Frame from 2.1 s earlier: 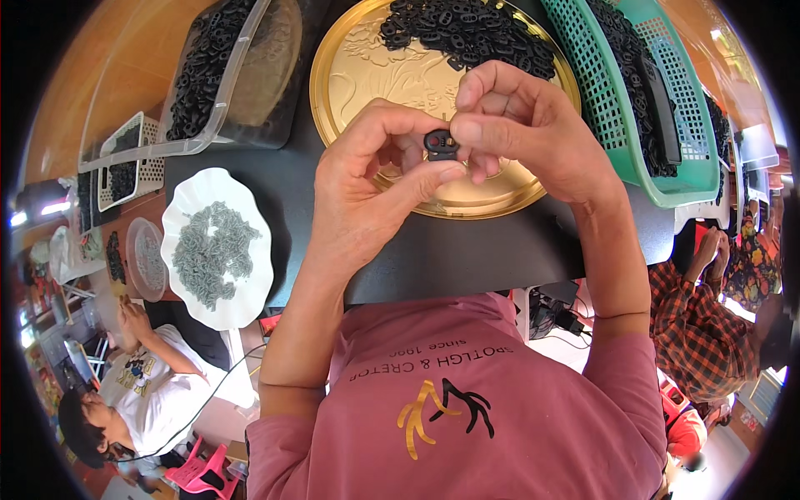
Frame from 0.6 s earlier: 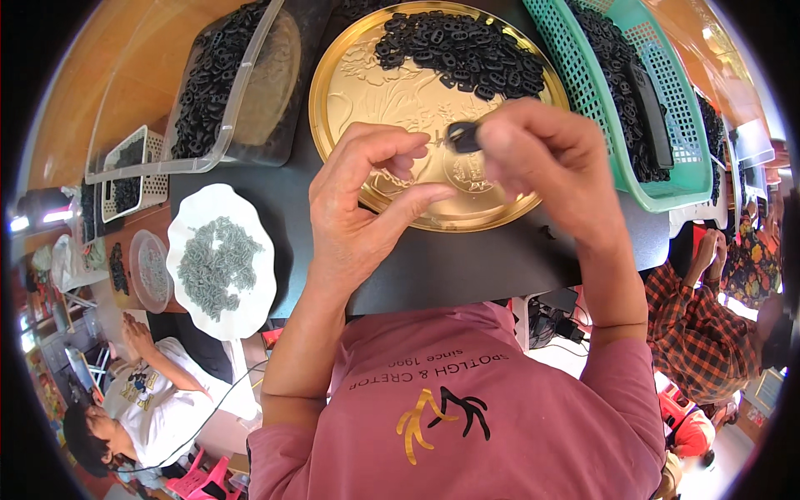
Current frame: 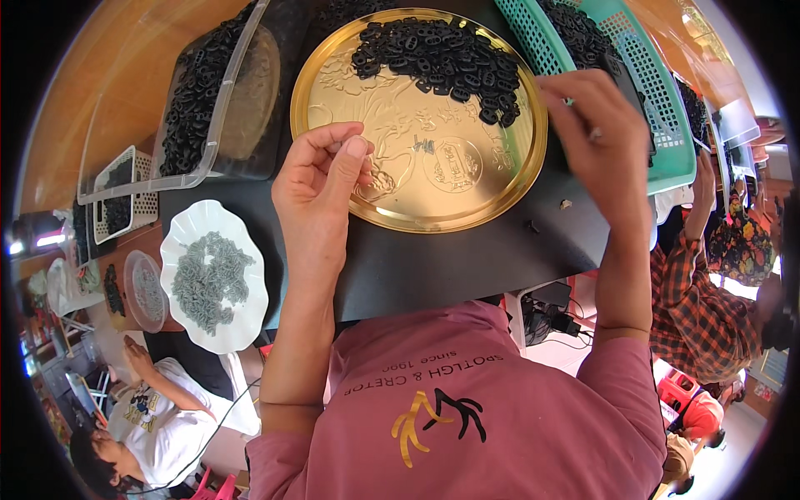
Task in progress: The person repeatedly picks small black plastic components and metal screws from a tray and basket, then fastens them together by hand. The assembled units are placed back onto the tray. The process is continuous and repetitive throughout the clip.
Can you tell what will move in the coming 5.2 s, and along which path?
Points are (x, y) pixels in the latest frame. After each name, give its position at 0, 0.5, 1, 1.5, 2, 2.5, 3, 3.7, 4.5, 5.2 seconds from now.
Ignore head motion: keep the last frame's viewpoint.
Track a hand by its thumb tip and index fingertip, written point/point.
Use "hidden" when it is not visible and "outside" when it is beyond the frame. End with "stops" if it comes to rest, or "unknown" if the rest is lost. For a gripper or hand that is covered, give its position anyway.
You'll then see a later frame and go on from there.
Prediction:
small black plastic piece: hidden hidden (405, 95) (398, 110) (365, 132) (338, 131) (344, 134) (371, 140) stops
left hand: (358, 142)/(358, 128) (358, 139)/(359, 128) (359, 140)/(360, 130) (358, 139)/(360, 128) (357, 137)/(356, 128) (324, 131)/(326, 123) (330, 133)/(334, 125) (372, 145)/(366, 129) (372, 145)/(370, 138) (372, 145)/(372, 142)
right hand: (557, 93)/(554, 74) (443, 105)/(438, 94) (423, 91)/(423, 88) (416, 105)/(416, 96) (383, 124)/(379, 118) (440, 118)/(437, 112) (426, 124)/(427, 123) (417, 105)/(405, 99) (392, 129)/(388, 131) (394, 135)/(398, 135)

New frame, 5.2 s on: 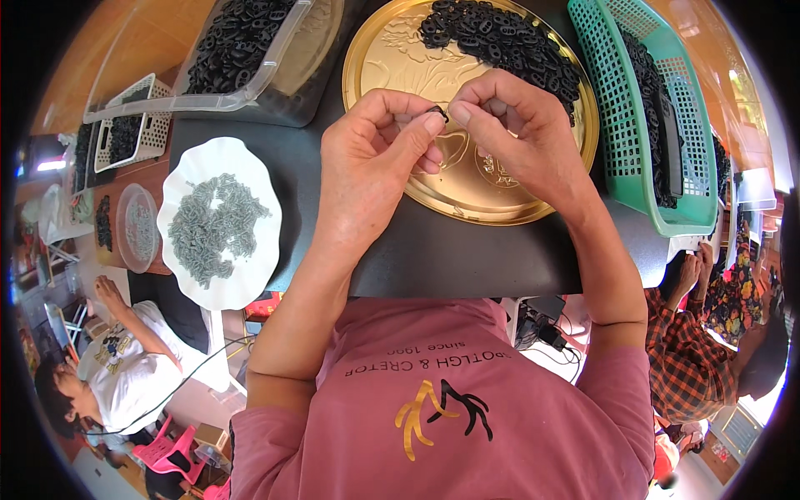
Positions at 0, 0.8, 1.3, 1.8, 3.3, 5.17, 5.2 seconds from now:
tiny metal spring: (446, 109) (453, 108) (453, 125) hidden hidden hidden hidden
right hand: (460, 113)/(461, 114) (469, 112)/(471, 103) (469, 131)/(474, 119) (465, 134)/(472, 128) (456, 121)/(456, 121) (534, 68)/(532, 61) (538, 70)/(537, 64)

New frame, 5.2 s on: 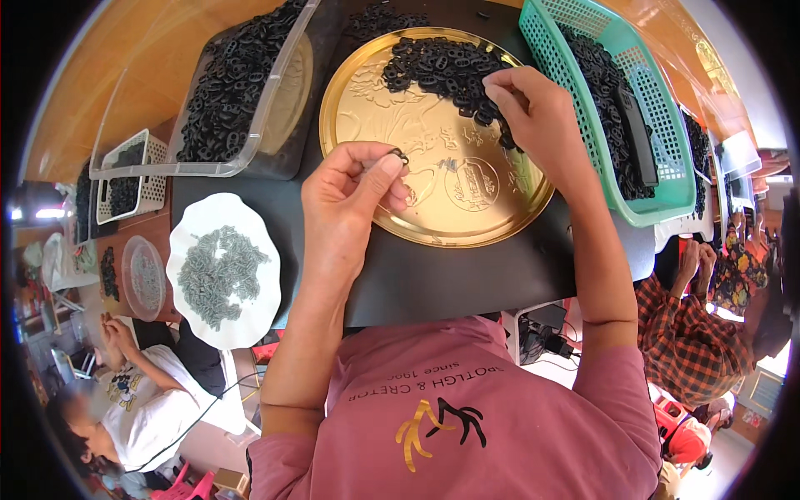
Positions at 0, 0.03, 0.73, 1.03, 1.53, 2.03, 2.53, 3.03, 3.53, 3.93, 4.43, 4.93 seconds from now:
small black plastic piece: (399, 155) (399, 155) (394, 155) (397, 155) (397, 154) (395, 153) (398, 153) (400, 155) (402, 157) (403, 159) (426, 179) (419, 178)
black oval plastic piece: hidden hidden (444, 106) (441, 110) (426, 108) (417, 132) (414, 135) (414, 140) (409, 147) (407, 151) (426, 171) (418, 171)
left hand: (396, 160)/(395, 154) (395, 159)/(395, 153) (389, 159)/(390, 152) (391, 160)/(392, 151) (393, 155)/(396, 150) (388, 156)/(389, 144) (391, 155)/(389, 149) (393, 157)/(395, 155) (397, 157)/(399, 157) (397, 161)/(399, 160) (437, 193)/(428, 156) (438, 190)/(420, 156)
right hand: (487, 96)/(486, 89) (492, 96)/(491, 90) (463, 101)/(461, 97) (452, 112)/(449, 103) (437, 115)/(434, 107) (432, 135)/(426, 126) (433, 136)/(420, 121) (430, 145)/(420, 131) (424, 154)/(415, 140) (423, 157)/(416, 144) (445, 158)/(433, 146) (432, 160)/(435, 189)

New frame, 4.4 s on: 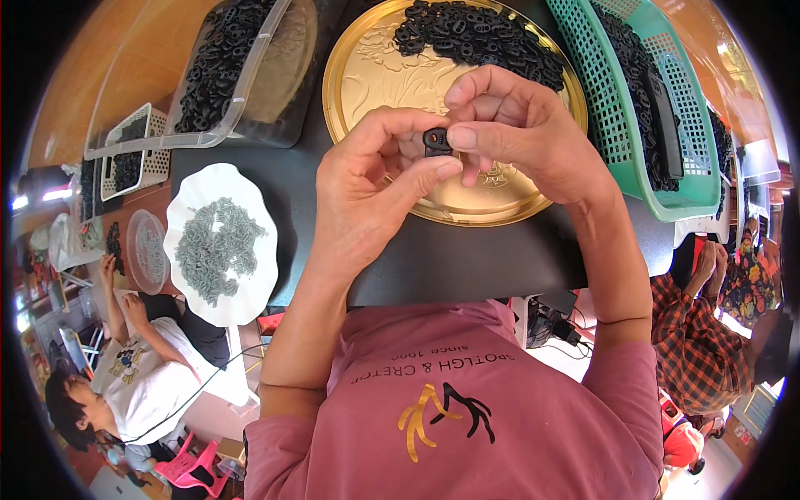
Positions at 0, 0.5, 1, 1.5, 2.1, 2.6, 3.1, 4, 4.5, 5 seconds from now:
black oval plastic piece: (438, 139) (429, 138) (421, 144) (434, 136) hidden hidden hidden hidden hidden hidden
small black plastic piece: hidden hidden hidden hidden hidden (482, 79) (444, 97) (385, 111) (380, 112) (378, 111)
left hand: (450, 164)/(440, 122) (451, 160)/(431, 121) (439, 160)/(423, 128) (449, 162)/(432, 115) (429, 141)/(427, 122) (420, 137)/(419, 118) (416, 128)/(416, 116) (372, 112)/(373, 109) (368, 113)/(369, 106) unknown
right hand: (460, 125)/(447, 112) (445, 126)/(448, 159) (439, 134)/(441, 168) (464, 125)/(455, 145) (636, 113)/(635, 96) (503, 82)/(494, 73) (458, 99)/(456, 95) (493, 133)/(490, 124) (489, 119)/(483, 111) (447, 167)/(445, 163)

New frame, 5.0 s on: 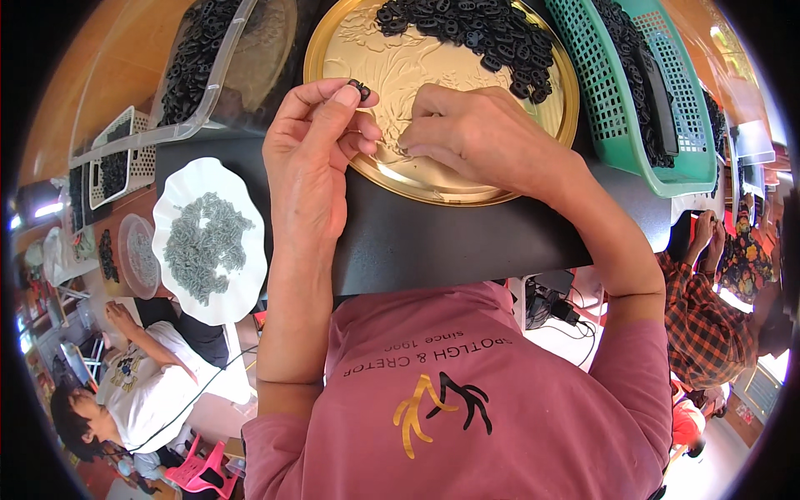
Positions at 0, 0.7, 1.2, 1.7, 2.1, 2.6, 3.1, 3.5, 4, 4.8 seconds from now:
small black plastic piece: (362, 91) (359, 90) (364, 92) (382, 96) (391, 96) (396, 98) (396, 99) (396, 102) (400, 103) (405, 108)
right hand: (437, 146)/(434, 142) (458, 78)/(456, 71) (441, 75)/(448, 69) (442, 66)/(430, 59) (420, 82)/(417, 87) (417, 80)/(416, 86) (412, 96)/(418, 95) (408, 95)/(414, 100) (426, 97)/(433, 89) (426, 113)/(432, 109)

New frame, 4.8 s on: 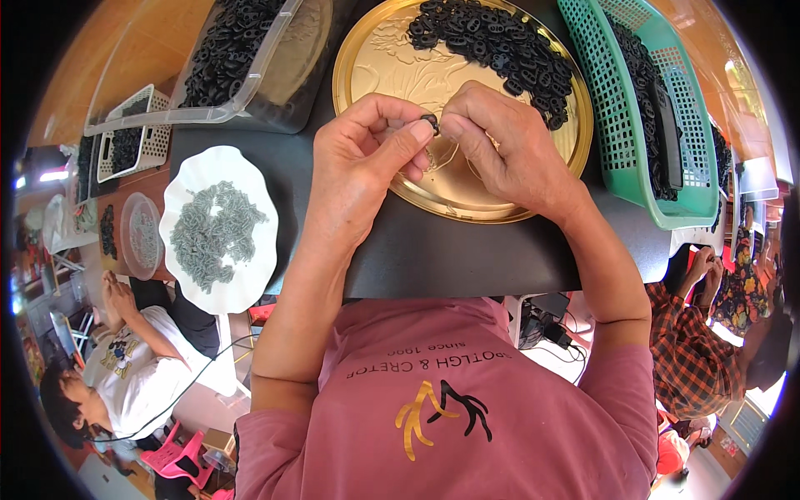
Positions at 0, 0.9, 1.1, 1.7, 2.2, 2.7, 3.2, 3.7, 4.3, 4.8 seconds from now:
small black plastic piece: (430, 122) (420, 112) (424, 114) (424, 116) (426, 117) (419, 109) (410, 103) (426, 113) (409, 104) (409, 103)
black oval plastic piece: hidden (514, 86) (508, 86) (480, 74) (477, 78) (452, 79) (447, 77) (449, 77) (444, 82) (434, 94)
left hand: (428, 125)/(426, 121) (416, 119)/(417, 111) (418, 120)/(419, 111) (418, 121)/(419, 112) (420, 121)/(418, 112) (412, 111)/(417, 99) (402, 110)/(404, 92) (419, 123)/(419, 105) (404, 104)/(408, 97) (405, 108)/(404, 102)
right hand: (449, 130)/(455, 126) (533, 96)/(530, 89) (526, 106)/(524, 99) (495, 79)/(497, 69) (481, 83)/(482, 73) (465, 79)/(451, 68) (461, 85)/(449, 65) (458, 85)/(447, 65) (451, 90)/(433, 69) (444, 100)/(429, 79)

